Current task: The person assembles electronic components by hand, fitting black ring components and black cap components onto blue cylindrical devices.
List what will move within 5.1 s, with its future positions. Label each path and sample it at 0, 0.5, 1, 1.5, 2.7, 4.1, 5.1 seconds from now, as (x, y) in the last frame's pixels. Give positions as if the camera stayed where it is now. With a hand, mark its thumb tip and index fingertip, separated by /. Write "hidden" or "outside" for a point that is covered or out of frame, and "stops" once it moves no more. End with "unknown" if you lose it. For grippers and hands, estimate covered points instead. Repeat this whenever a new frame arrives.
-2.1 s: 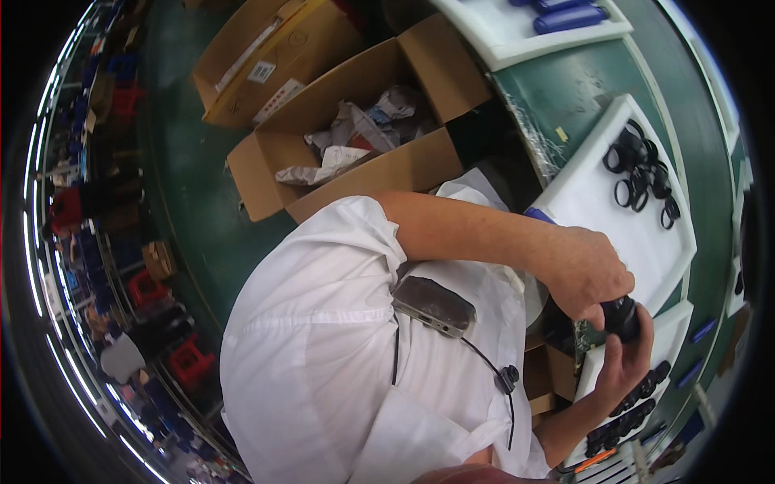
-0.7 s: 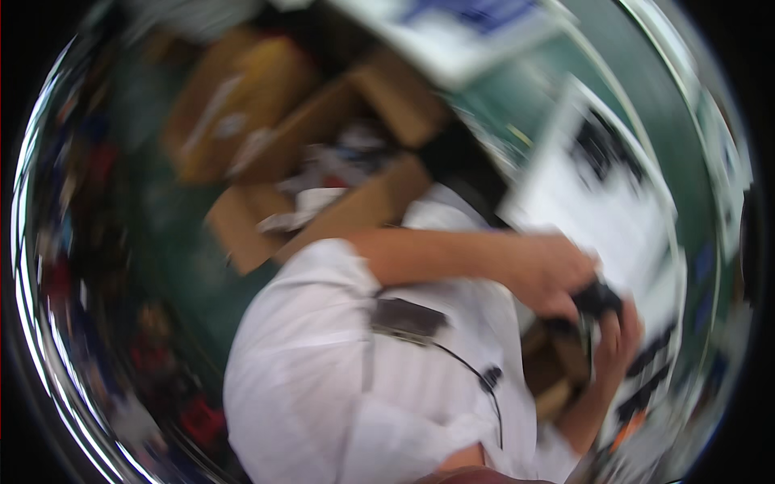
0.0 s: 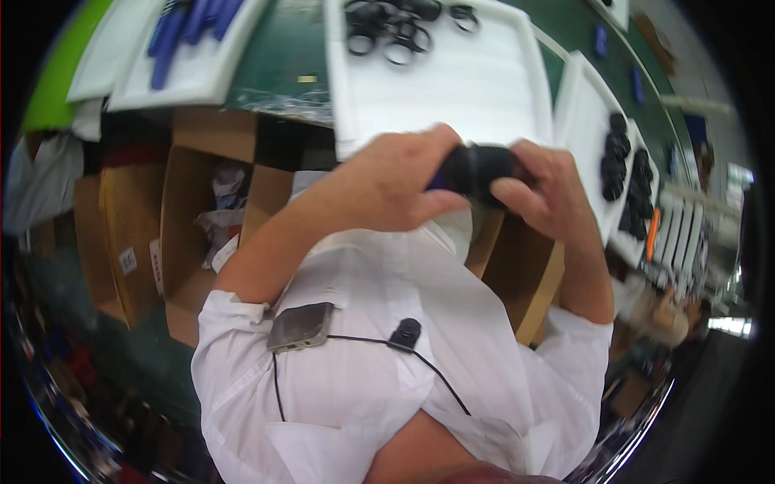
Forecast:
blue cylindrical device with black cap: (448, 173) (460, 150) (487, 111) (486, 103) (499, 113) (511, 122) (516, 118)
left hand: (456, 210)/(453, 160) (460, 195)/(452, 160) (468, 134)/(469, 104) (472, 123)/(470, 94) (490, 141)/(489, 102) (495, 140)/(495, 102) (500, 144)/(500, 99)
right hand: (494, 193)/(505, 166) (507, 180)/(505, 127) (526, 98)/(515, 135) (525, 110)/(523, 102) (544, 117)/(533, 115) (542, 112)/(529, 109) (550, 114)/(546, 99)

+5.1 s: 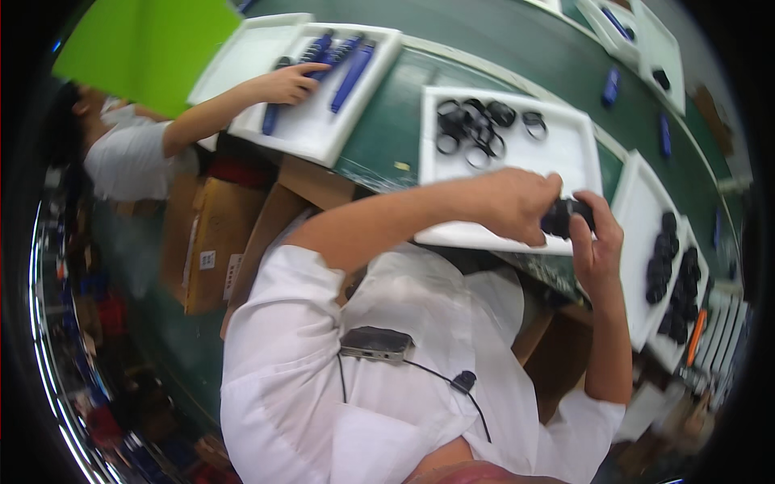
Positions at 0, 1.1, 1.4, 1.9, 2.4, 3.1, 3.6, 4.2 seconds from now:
blue cylindrical device with black cap: (550, 217) (543, 192) (545, 196) (548, 194) (547, 199) (540, 196) (546, 200) (546, 188)
left hand: (535, 240)/(541, 199) (536, 214)/(532, 179) (535, 228)/(535, 199) (564, 231)/(546, 193) (561, 228)/(551, 198) (547, 229)/(543, 187) (547, 228)/(545, 188) (538, 216)/(545, 173)
right hand: (576, 212)/(578, 198) (573, 192)/(565, 183) (581, 225)/(579, 179) (588, 221)/(589, 182) (583, 208)/(580, 201) (585, 215)/(584, 177) (594, 187)/(586, 211) (589, 183)/(576, 205)

